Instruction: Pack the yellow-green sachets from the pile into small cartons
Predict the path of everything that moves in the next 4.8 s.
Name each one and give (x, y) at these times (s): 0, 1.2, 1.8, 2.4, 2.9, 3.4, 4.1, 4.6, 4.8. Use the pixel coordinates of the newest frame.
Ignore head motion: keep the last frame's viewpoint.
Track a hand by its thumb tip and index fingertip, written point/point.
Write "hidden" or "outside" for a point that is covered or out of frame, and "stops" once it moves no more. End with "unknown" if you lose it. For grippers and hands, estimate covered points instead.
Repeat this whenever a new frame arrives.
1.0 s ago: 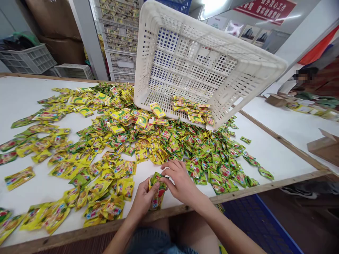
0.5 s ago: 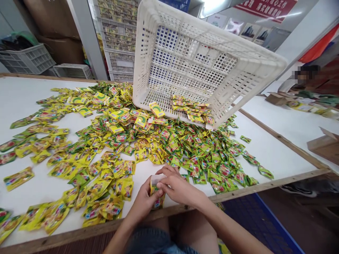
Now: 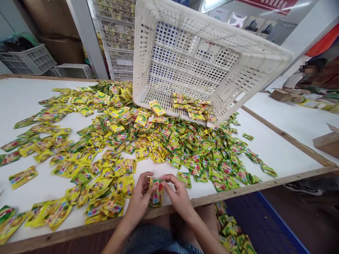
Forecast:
small yellow-green carton: (141, 119) (141, 119) (141, 119) (125, 149) (153, 184) (155, 183) (153, 187) (157, 189) (157, 188)
bunch of yellow-green sachets: hidden hidden hidden hidden (169, 167) (168, 173) (171, 171) stops
left hand: (156, 185)/(154, 176) (151, 188)/(154, 183) (140, 122)/(137, 114) (125, 144)/(132, 143) (158, 175)/(159, 172) (160, 177)/(162, 173) (158, 180)/(160, 177) (162, 184)/(165, 178) (162, 183)/(166, 178)
right hand: (163, 182)/(162, 179) (158, 185)/(157, 184) unknown

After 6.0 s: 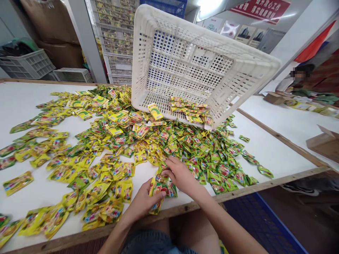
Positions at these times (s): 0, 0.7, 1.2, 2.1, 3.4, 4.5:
small yellow-green carton: (141, 131) (141, 131) (141, 131) (141, 131) (142, 129) (143, 182)
left hand: (165, 191)/(165, 180) (164, 189)/(164, 182) (162, 187)/(162, 181) (154, 187)/(155, 180) (146, 131)/(139, 124) (150, 179)/(151, 178)
right hand: (165, 170)/(165, 172) (159, 179)/(160, 176) (159, 186)/(160, 189) (162, 182)/(158, 179) (217, 199)/(214, 199) (181, 179)/(175, 181)

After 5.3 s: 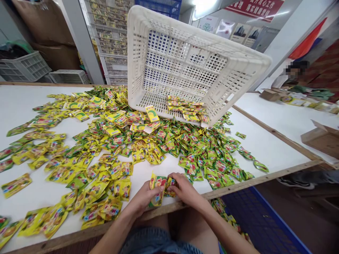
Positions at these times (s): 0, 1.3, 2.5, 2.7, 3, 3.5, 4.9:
bunch of yellow-green sachets: (170, 186) (165, 169) (158, 177) hidden hidden hidden hidden
left hand: (166, 187)/(169, 180) (169, 191)/(166, 193) (166, 185)/(165, 187) (165, 185)/(162, 180) (155, 185)/(153, 177) (152, 184)/(149, 172) (153, 189)/(156, 183)
right hand: (170, 187)/(167, 180) (168, 168)/(167, 166) (164, 176)/(160, 175) (161, 180)/(159, 182) (163, 180)/(162, 176) (160, 180)/(158, 179) (158, 186)/(155, 185)

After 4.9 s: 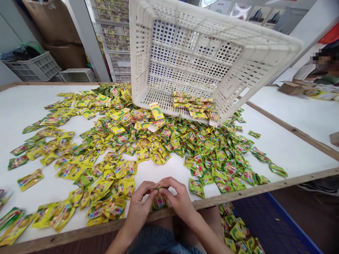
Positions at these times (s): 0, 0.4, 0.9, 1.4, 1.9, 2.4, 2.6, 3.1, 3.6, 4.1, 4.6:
small yellow-green carton: (160, 198) (189, 191) hidden hidden hidden hidden hidden hidden hidden hidden hidden
small yellow-green carton: (156, 126) (156, 126) (157, 123) (142, 141) (156, 193) (159, 187) (162, 193) (159, 190) (163, 194) (168, 194) (167, 193)
bunch of yellow-green sachets: hidden hidden hidden hidden (165, 163) (171, 167) (171, 169) (172, 171) (173, 174) (178, 169) (174, 174)
left hand: (156, 191)/(159, 185) (165, 166)/(164, 159) (156, 125)/(153, 127) (135, 138)/(136, 142) (160, 187)/(154, 176) (160, 181)/(162, 169) (163, 184)/(167, 176) (158, 182)/(162, 175) (167, 187)/(171, 179) (181, 196)/(177, 192) (181, 195)/(176, 193)
right hand: (162, 189)/(159, 187) (197, 183)/(191, 180) (253, 204)/(249, 199) (167, 157)/(165, 150) (161, 167)/(162, 157) (175, 165)/(173, 166) (175, 167)/(175, 165) (174, 170)/(176, 170) (173, 173)/(171, 172) (179, 169)/(175, 166) (179, 171)/(177, 174)

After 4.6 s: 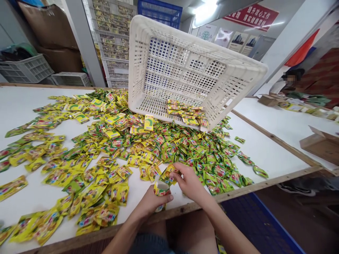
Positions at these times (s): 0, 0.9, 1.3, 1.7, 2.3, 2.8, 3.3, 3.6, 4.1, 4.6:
small yellow-green carton: (162, 195) (161, 194) (160, 193) (160, 191) (161, 196) (160, 196) (159, 198) (159, 196) (160, 198) (250, 224)
bunch of yellow-green sachets: (168, 176) (163, 178) (158, 181) hidden hidden hidden hidden hidden hidden hidden
left hand: (174, 197)/(170, 195) (174, 195)/(171, 188) (172, 197)/(169, 189) (170, 196)/(170, 181) (159, 191)/(154, 180) (158, 190)/(159, 186) (157, 189)/(160, 187) (159, 185)/(160, 185) (158, 191)/(160, 188) (129, 159)/(133, 152)
right hand: (172, 173)/(171, 176) (169, 175)/(164, 179) (163, 180)/(160, 181) (160, 190)/(162, 194) (168, 184)/(167, 179) (167, 183)/(163, 181) (163, 189)/(159, 185) (163, 182)/(161, 184) (163, 189)/(158, 186) (245, 203)/(243, 200)

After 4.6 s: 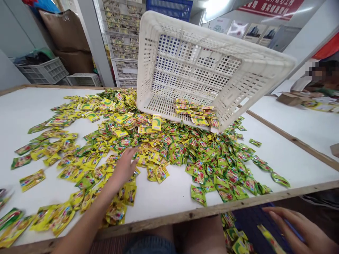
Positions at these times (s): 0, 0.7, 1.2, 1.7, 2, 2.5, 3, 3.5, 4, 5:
small yellow-green carton: hidden (145, 128) (138, 167) (149, 184) (149, 182) (147, 182) (150, 183) (159, 192) (161, 198) (163, 199)
bunch of yellow-green sachets: hidden hidden (174, 155) (169, 169) (167, 168) (161, 171) (165, 174) (166, 165) (162, 174) hidden
left hand: (137, 159)/(140, 151) (160, 131)/(157, 126) (139, 168)/(143, 163) (156, 181)/(156, 177) (156, 179)/(156, 175) (154, 179)/(154, 174) (158, 181)/(158, 175) (173, 188)/(169, 186) (174, 190)/(171, 191) (175, 194)/(174, 181)
right hand: (265, 215)/(261, 211) (179, 189)/(175, 189) (173, 155)/(175, 153) (171, 167)/(172, 167) (169, 166)/(173, 170) (165, 169)/(161, 168) (166, 175)/(166, 171) (170, 163)/(168, 164) (163, 175)/(162, 178) (164, 186)/(166, 193)

